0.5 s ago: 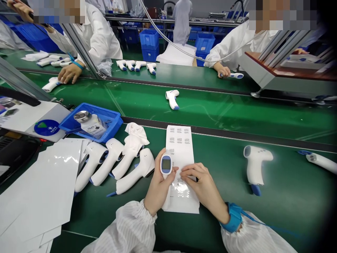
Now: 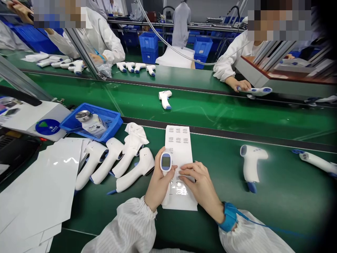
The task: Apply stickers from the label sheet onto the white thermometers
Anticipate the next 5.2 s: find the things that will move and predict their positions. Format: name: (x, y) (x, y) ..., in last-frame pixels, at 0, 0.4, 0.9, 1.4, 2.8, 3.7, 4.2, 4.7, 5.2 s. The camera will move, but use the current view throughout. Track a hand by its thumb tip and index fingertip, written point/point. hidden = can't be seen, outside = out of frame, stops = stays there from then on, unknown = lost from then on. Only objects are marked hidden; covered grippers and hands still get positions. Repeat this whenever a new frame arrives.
white infrared thermometer: (166, 169) (167, 170) (173, 169) (168, 168) (180, 176) (180, 176) (180, 177) (179, 176) (178, 163)
clear printed sticker: hidden hidden (181, 172) (183, 198) (182, 165) stops
left hand: (175, 166)/(165, 148) (176, 167)/(167, 148) (177, 170)/(174, 148) (177, 166)/(168, 147) (185, 177)/(178, 150) unknown
right hand: (182, 176)/(179, 174) (180, 174)/(180, 177) (181, 174)/(181, 173) (185, 205)/(185, 213) (185, 159)/(184, 162) (185, 159)/(184, 161) (185, 159)/(184, 161) (181, 157)/(183, 157) (185, 157)/(187, 158)

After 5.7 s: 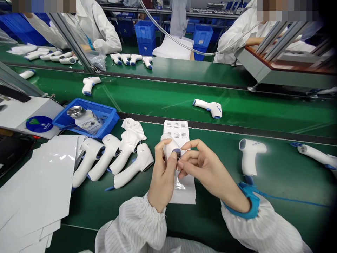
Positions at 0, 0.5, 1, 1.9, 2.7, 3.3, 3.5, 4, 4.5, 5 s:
white infrared thermometer: (173, 157) (176, 162) (172, 162) (169, 138) (170, 75) (136, 120) (112, 138) (98, 139) (132, 82) (101, 73)
white infrared thermometer: (209, 108) (209, 108) (209, 108) (209, 108) (209, 108) (209, 108) (209, 108) (150, 101) (178, 109) (156, 143)
clear printed sticker: (177, 158) (179, 157) (174, 155) (172, 127) (172, 67) (138, 109) (109, 132) (89, 126) hidden hidden
left hand: (172, 150)/(171, 142) (183, 174)/(176, 139) (189, 172)/(170, 137) (178, 160)/(153, 126) (151, 142)/(142, 128) (136, 130)/(101, 108) (118, 126)/(94, 110) (102, 133)/(72, 113) (164, 91)/(147, 73) (176, 135)/(159, 114)
right hand: (178, 162)/(182, 153) (173, 160)/(174, 144) (171, 160)/(172, 137) (178, 153)/(176, 138) (166, 106)/(165, 102) (131, 152)/(129, 133) (135, 148)/(131, 135) (151, 105)/(161, 96) (186, 116)/(188, 98) (180, 155)/(179, 135)

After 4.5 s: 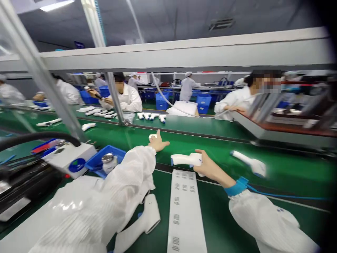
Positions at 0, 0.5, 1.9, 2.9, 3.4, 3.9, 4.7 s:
white infrared thermometer: (153, 138) (112, 135) stops
white infrared thermometer: (187, 160) (170, 196) (181, 211) (182, 211) (183, 211) (182, 210) hidden
left hand: (176, 146)/(164, 132) (185, 189)/(171, 165) (191, 203)/(181, 183) unknown
right hand: (194, 167)/(195, 151) (191, 214)/(188, 188) (192, 213)/(194, 216) (188, 192)/(188, 195) stops

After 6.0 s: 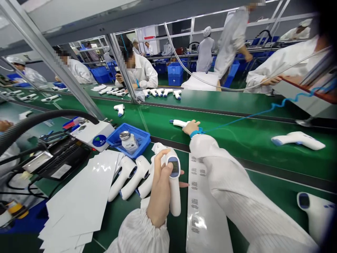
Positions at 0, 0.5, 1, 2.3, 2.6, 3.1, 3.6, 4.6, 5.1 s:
white infrared thermometer: (174, 180) (185, 188) (193, 118) (177, 127) stops
white infrared thermometer: (181, 124) (242, 174) (251, 183) (196, 195) (194, 186) (197, 186) (202, 191) stops
clear printed sticker: (174, 167) (185, 170) hidden hidden hidden hidden hidden hidden hidden
clear printed sticker: hidden hidden hidden hidden hidden (207, 185) (205, 175) stops
left hand: (172, 160)/(168, 151) (187, 163)/(183, 152) (202, 127)/(186, 111) (206, 186)/(189, 165) (203, 177)/(189, 159) (205, 177)/(193, 158) (211, 184)/(200, 161) (204, 180)/(198, 162) (204, 178)/(199, 163)
right hand: (182, 130)/(191, 123) (250, 181)/(253, 163) (265, 200)/(268, 171) (213, 183)/(208, 178) (208, 173)/(204, 174) (210, 193)/(212, 197) (208, 171)/(209, 174) (205, 167)/(206, 170) (205, 167)/(206, 170)

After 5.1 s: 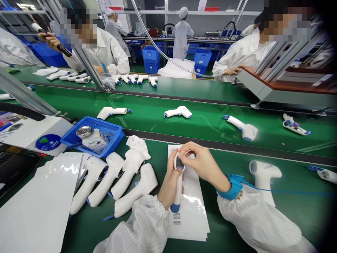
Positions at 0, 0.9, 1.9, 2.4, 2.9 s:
white infrared thermometer: (178, 179) (178, 178) (172, 172) (168, 163) (169, 163)
clear printed sticker: (180, 162) (182, 170) (170, 164) stops
left hand: (180, 166)/(175, 151) (183, 175)/(176, 153) (174, 163)/(167, 147) (166, 163)/(160, 146) (168, 165)/(160, 146)
right hand: (180, 155)/(180, 158) (184, 158)/(180, 161) (180, 173)/(175, 166) (172, 157)/(175, 160) (172, 157)/(175, 160)

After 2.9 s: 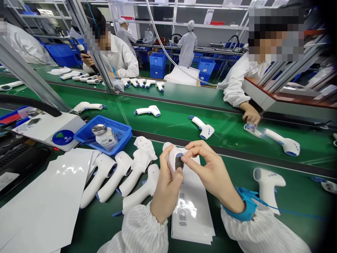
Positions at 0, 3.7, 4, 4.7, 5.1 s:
white infrared thermometer: (175, 165) (186, 114) stops
white infrared thermometer: (148, 110) hidden (161, 193) (167, 193) (170, 193)
white infrared thermometer: (282, 142) (231, 128) (262, 184) (287, 203) (287, 203)
right hand: (184, 157)/(186, 160) (225, 129)/(227, 127) (269, 173)/(248, 164) (190, 191)/(185, 192) (185, 190)/(180, 192)

